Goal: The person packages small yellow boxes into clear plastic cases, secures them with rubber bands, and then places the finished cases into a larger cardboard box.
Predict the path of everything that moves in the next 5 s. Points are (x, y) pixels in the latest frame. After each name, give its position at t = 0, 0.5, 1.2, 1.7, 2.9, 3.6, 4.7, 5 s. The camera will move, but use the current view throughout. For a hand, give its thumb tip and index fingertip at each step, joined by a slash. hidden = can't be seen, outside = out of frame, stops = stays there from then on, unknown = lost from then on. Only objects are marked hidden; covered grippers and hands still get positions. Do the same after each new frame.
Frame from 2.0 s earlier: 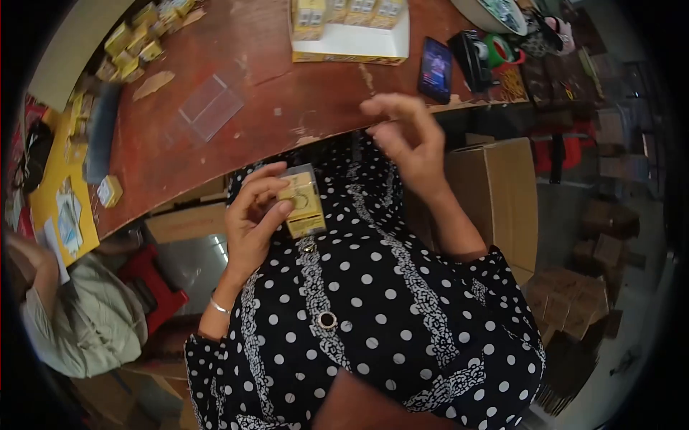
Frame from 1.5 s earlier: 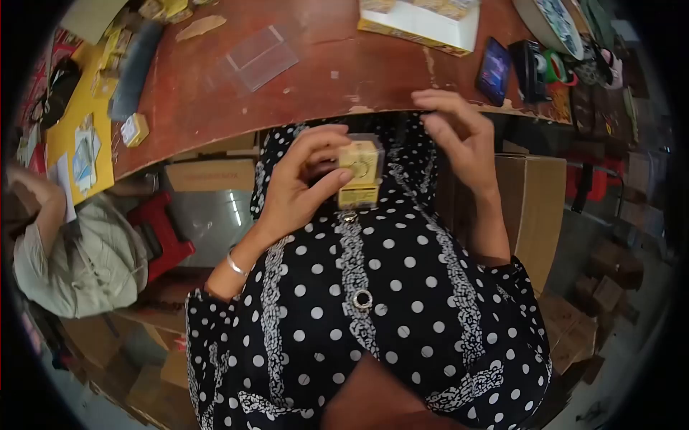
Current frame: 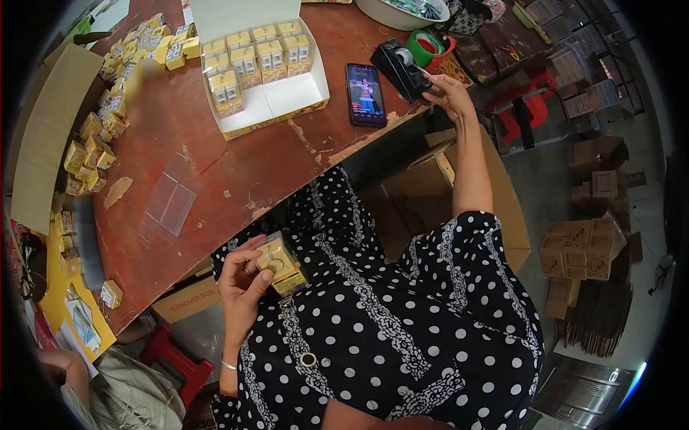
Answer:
clear plastic case filled with yellow boxes: (279, 266) (283, 267) (239, 242) (225, 246) (253, 268) (239, 254) (240, 250) (219, 239)
left hand: (269, 272)/(258, 252) (271, 271)/(261, 251) (247, 260)/(235, 247) (249, 258)/(236, 250) (259, 273)/(234, 233) (238, 274)/(221, 239) (247, 275)/(219, 240) (235, 261)/(199, 240)
right hand: (432, 76)/(427, 79) (431, 85)/(432, 91) (308, 199)/(301, 200) (251, 248)/(242, 240) (270, 266)/(244, 240) (427, 70)/(427, 76) (440, 82)/(440, 83) (307, 170)/(294, 160)

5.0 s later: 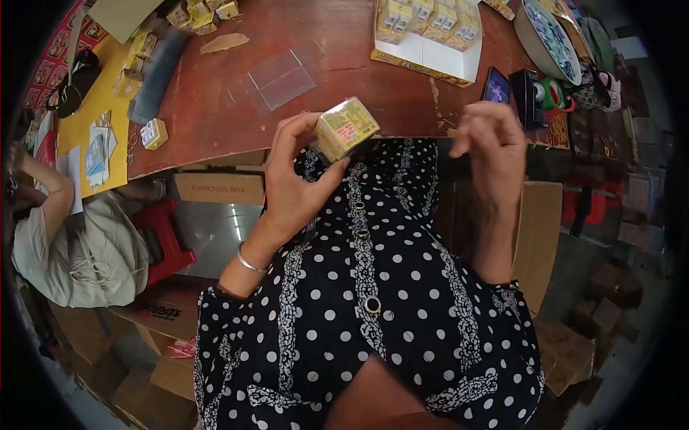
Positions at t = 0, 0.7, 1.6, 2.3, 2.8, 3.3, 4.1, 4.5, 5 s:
clear plastic case filled with yellow boxes: (346, 129) (342, 133) (374, 143) (426, 28) stops
clear folding plastic case: (281, 78) (281, 78) (281, 78) (281, 78) (281, 78) (291, 91) (324, 126) (318, 141) (255, 128)
left hand: (343, 160)/(323, 118) (339, 163)/(318, 124) (352, 173)/(376, 169) (385, 57)/(372, 16) (344, 60)/(327, 11) (284, 86)/(269, 64) (318, 150)/(305, 97) (306, 149)/(295, 109) (240, 118)/(230, 105)
right hand: (475, 121)/(466, 107) (368, 138)/(369, 115) (384, 104)/(356, 110) (434, 42)/(440, 20) (442, 45)/(458, 19) (387, 69)/(382, 56) (344, 150)/(321, 110) (349, 93)/(333, 94) (320, 106)/(316, 107)

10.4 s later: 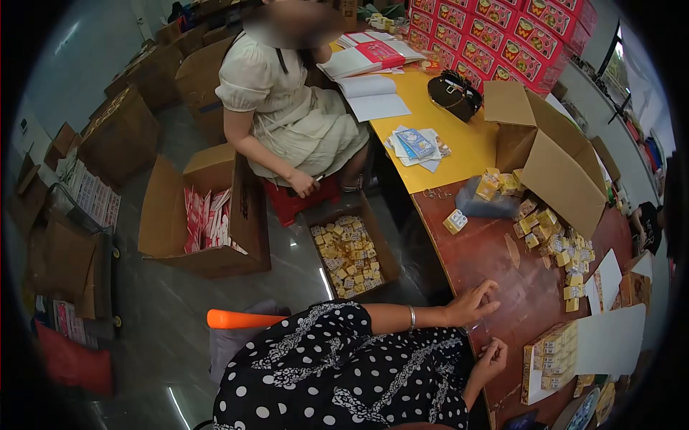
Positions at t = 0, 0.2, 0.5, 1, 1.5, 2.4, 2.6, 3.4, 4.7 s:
right hand: (495, 342)/(491, 340) (496, 341)/(491, 340) (495, 340)/(492, 338) (495, 340)/(492, 338) (496, 340)/(492, 338) (497, 343)/(493, 341) (535, 404)/(535, 400) outside outside

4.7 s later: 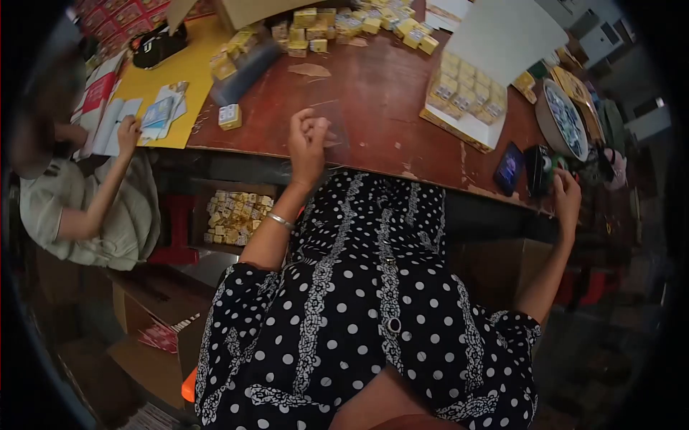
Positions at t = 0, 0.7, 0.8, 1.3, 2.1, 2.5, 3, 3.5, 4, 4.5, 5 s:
clear folding plastic case: (328, 131) (318, 130) (318, 129) (317, 124) (319, 130) (321, 129) (339, 135) (332, 135) (343, 145) stops
small yellow box: (319, 46) (319, 46) (319, 46) (318, 32) (364, 94) (376, 110) (371, 122) (383, 133) (380, 132) (387, 138) (380, 131)
left hand: (325, 120)/(318, 112) (313, 121)/(310, 111) (313, 121)/(310, 111) (310, 120)/(310, 111) (310, 121)/(310, 112) (308, 118)/(325, 115) (321, 119)/(346, 117) (316, 120)/(344, 118) (319, 120)/(359, 123) (321, 115)/(350, 118) (323, 121)/(349, 124)
right hand: (556, 175)/(554, 171) (348, 71)/(345, 71) (339, 60)/(338, 55) (310, 38)/(324, 19) (365, 106)/(360, 80) (378, 124)/(382, 96) (380, 139)/(370, 113) (381, 138)/(388, 120) (389, 141)/(388, 117) (396, 154)/(407, 148) (383, 128)/(384, 121)

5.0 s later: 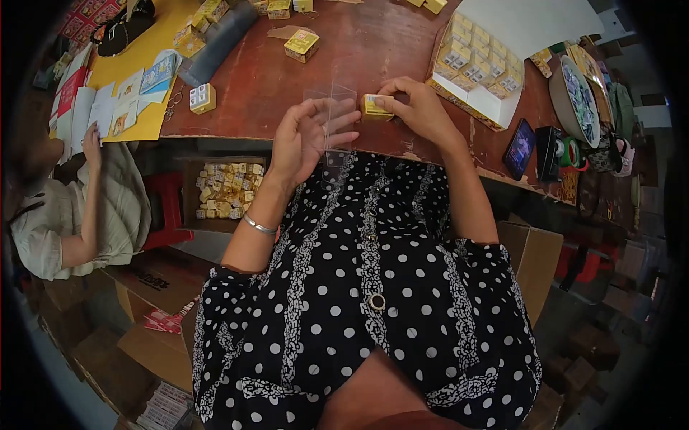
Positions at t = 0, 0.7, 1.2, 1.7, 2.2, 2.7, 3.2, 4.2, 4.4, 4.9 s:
clear folding plastic case: (332, 124) (350, 128) (372, 143) (377, 151) (373, 191) (374, 200) (376, 200) (388, 187) (371, 161) (370, 154)
small yellow box: (378, 106) (412, 102) (387, 116) (380, 133) (374, 177) (372, 187) (376, 191) (388, 176) (368, 145) (365, 140)
left hand: (308, 101)/(340, 103) (335, 124)/(346, 106) (367, 149)/(356, 110) (372, 151)/(362, 107) (364, 179)/(366, 159) (364, 189)/(362, 175) (365, 181)/(368, 173) (375, 181)/(378, 167) (356, 156)/(355, 140) (352, 144)/(350, 129)
right hand: (381, 103)/(383, 94) (405, 116)/(418, 101) (394, 126)/(395, 98) (393, 133)/(402, 97) (378, 173)/(380, 159) (376, 183)/(383, 173) (377, 175)/(384, 172) (417, 179)/(419, 163) (547, 158)/(543, 157) (570, 168)/(568, 171)

